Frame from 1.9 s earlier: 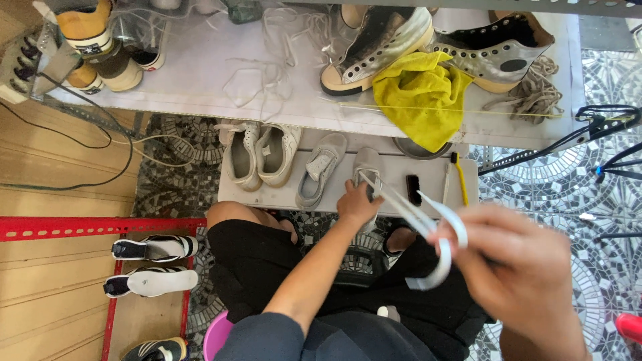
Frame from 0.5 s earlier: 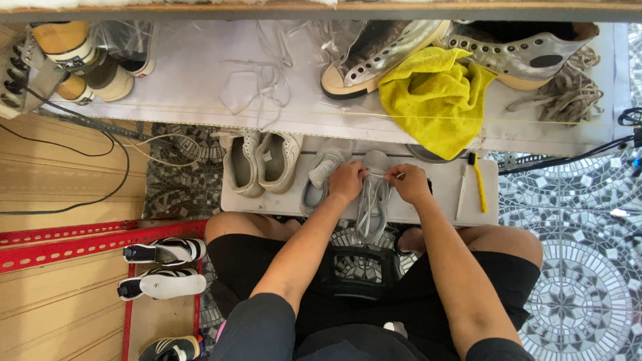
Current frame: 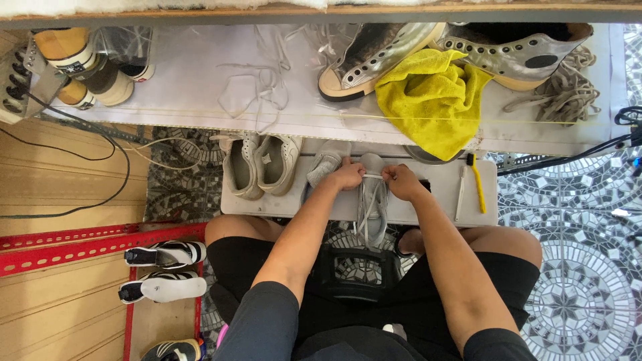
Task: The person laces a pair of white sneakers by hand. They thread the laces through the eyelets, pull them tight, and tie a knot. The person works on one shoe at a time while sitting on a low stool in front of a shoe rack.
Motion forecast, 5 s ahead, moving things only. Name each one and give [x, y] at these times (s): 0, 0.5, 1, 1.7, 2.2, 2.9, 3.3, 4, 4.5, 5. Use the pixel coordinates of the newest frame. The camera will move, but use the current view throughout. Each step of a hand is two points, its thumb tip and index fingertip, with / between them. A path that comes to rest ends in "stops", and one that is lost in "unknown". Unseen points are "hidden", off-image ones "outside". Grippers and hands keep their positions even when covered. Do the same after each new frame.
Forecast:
white shoelace: [372, 180] [373, 182] [370, 191] [371, 199] [369, 191] [369, 194] stops
left hand: [363, 166]/[362, 172] [365, 175]/[355, 181] [364, 187]/[362, 192] [353, 185]/[370, 176] [357, 191]/[372, 175] [353, 192]/[360, 182] [358, 182]/[364, 170] [362, 191]/[361, 193] [365, 194]/[362, 197] [364, 194]/[357, 198]
right hand: [384, 172]/[384, 174] [390, 174]/[390, 178] [373, 189]/[378, 189] [375, 197]/[377, 198] [375, 197]/[372, 199] [370, 196]/[375, 194] [375, 198]/[378, 200] [375, 180]/[371, 184] [372, 192]/[374, 189] [371, 195]/[379, 194]

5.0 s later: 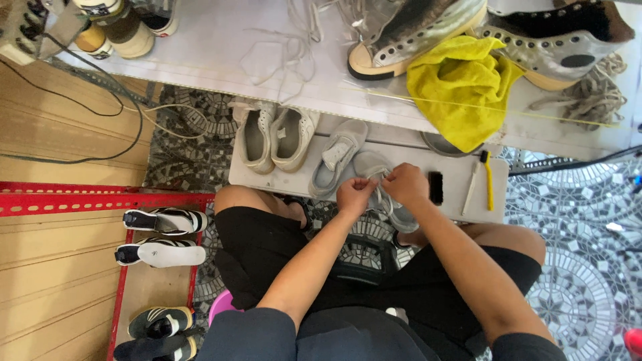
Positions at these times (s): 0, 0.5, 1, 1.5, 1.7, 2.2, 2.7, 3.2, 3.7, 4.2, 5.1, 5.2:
white shoelace: [379, 183] [378, 180] [387, 180] [383, 181] [383, 181] [382, 181] [385, 185] [377, 187] [381, 185] [411, 219] [377, 195] [376, 195]
left hand: [374, 180]/[366, 183] [375, 175]/[371, 175] [384, 169]/[382, 170] [375, 169]/[372, 163] [373, 164]/[371, 166] [381, 199]/[378, 205] [386, 188]/[381, 205] [377, 198]/[374, 204] [353, 123]/[342, 133] [451, 346]/[473, 288] [394, 244]/[414, 220] [394, 252]/[415, 215]
right hand: [381, 181]/[388, 182] [384, 183]/[390, 186] [389, 180]/[391, 182] [393, 186]/[395, 196] [402, 187]/[400, 194] [382, 190]/[383, 195] [400, 180]/[397, 190] [379, 195]/[381, 199] [446, 199]/[433, 215] [477, 286]/[455, 275] [412, 237]/[395, 227] [414, 234]/[401, 220]

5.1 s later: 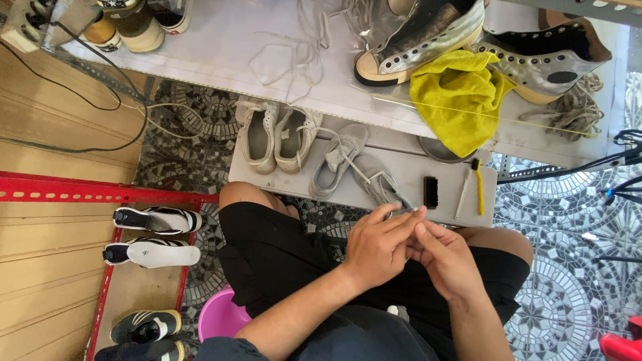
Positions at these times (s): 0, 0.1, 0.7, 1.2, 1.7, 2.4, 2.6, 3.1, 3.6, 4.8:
white shoelace: [386, 188] [385, 187] [405, 133] [377, 181] [368, 179] [367, 178] [367, 179] [369, 178] stops
left hand: [404, 232]/[424, 208] [404, 239]/[426, 203] [349, 172]/[364, 132] [379, 199]/[360, 196] [381, 196]/[372, 192] [367, 197]/[368, 194] [369, 197]/[368, 190] [366, 197]/[367, 191] [370, 197]/[367, 192] [357, 192]/[357, 193]
right hand: [418, 228]/[400, 220] [420, 225]/[406, 213] [447, 89]/[446, 86] [404, 134]/[405, 134] [373, 183]/[379, 179] [371, 189]/[376, 188] [371, 190]/[375, 190] [374, 191]/[375, 192] [370, 191]/[374, 195] [380, 201]/[401, 193]

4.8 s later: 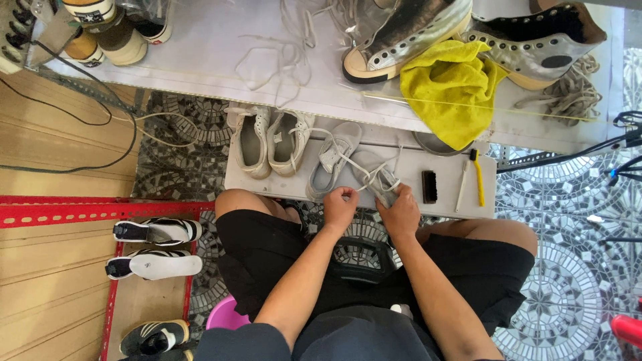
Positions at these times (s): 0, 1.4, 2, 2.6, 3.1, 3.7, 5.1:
light grey sneaker: [380, 182] [384, 178] [390, 185] [391, 185] [390, 185] [388, 187] [389, 194]
white shoelace: [369, 176] [308, 226] [370, 219] [390, 166] [387, 167] [386, 169] [380, 174]
left hand: [354, 193]/[354, 193] outside/[146, 350] [252, 339]/[257, 348] [371, 184]/[371, 180] [379, 173]/[378, 171] [379, 177]/[376, 176] [374, 181]/[371, 180]
right hand: [378, 200]/[398, 191] [376, 193]/[397, 185] [408, 190]/[410, 204] [395, 194]/[402, 187] [392, 196]/[396, 188] [398, 197]/[398, 190] [392, 195]/[399, 181]

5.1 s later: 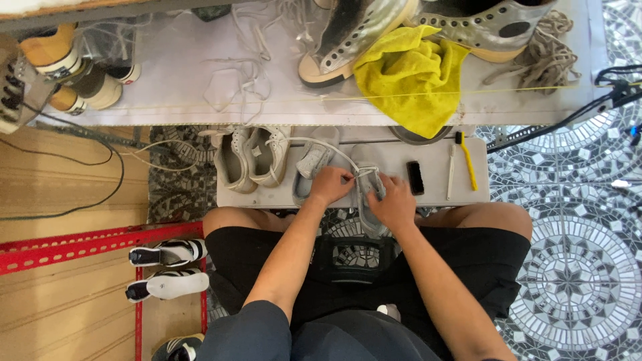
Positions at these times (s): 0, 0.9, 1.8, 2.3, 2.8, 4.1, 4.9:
white shoelace: [360, 171] [354, 172] [353, 172] [354, 173] [362, 166] [355, 169] [349, 156]
left hand: [354, 179]/[353, 179] [350, 174]/[353, 173] [351, 179]/[353, 182] [354, 181]/[360, 184] [343, 186]/[352, 191] [357, 166]/[351, 169] [365, 115]/[364, 122]
right hand: [373, 191]/[379, 176] [359, 177]/[360, 176] [356, 179]/[361, 180] [362, 173]/[366, 161] [387, 176]/[389, 180] [380, 181]/[382, 182] [350, 168]/[357, 158]

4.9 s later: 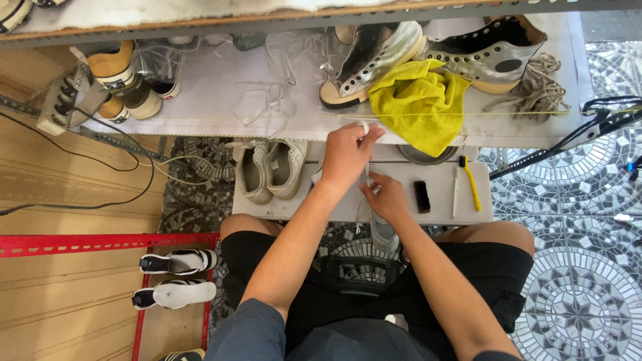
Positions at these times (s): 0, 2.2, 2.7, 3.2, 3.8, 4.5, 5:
light grey sneaker: [381, 209] [372, 196] [380, 255] [387, 291] [395, 336] stops
white shoelace: [365, 165] [464, 251] [451, 247] [430, 242] [389, 316] [389, 328] [390, 329]
left hand: [381, 130]/[379, 136] [373, 206]/[370, 200] [377, 264]/[380, 257] [381, 301]/[384, 297] [383, 350]/[387, 339] stops
right hand: [362, 183]/[369, 174] [601, 281]/[584, 261] unknown

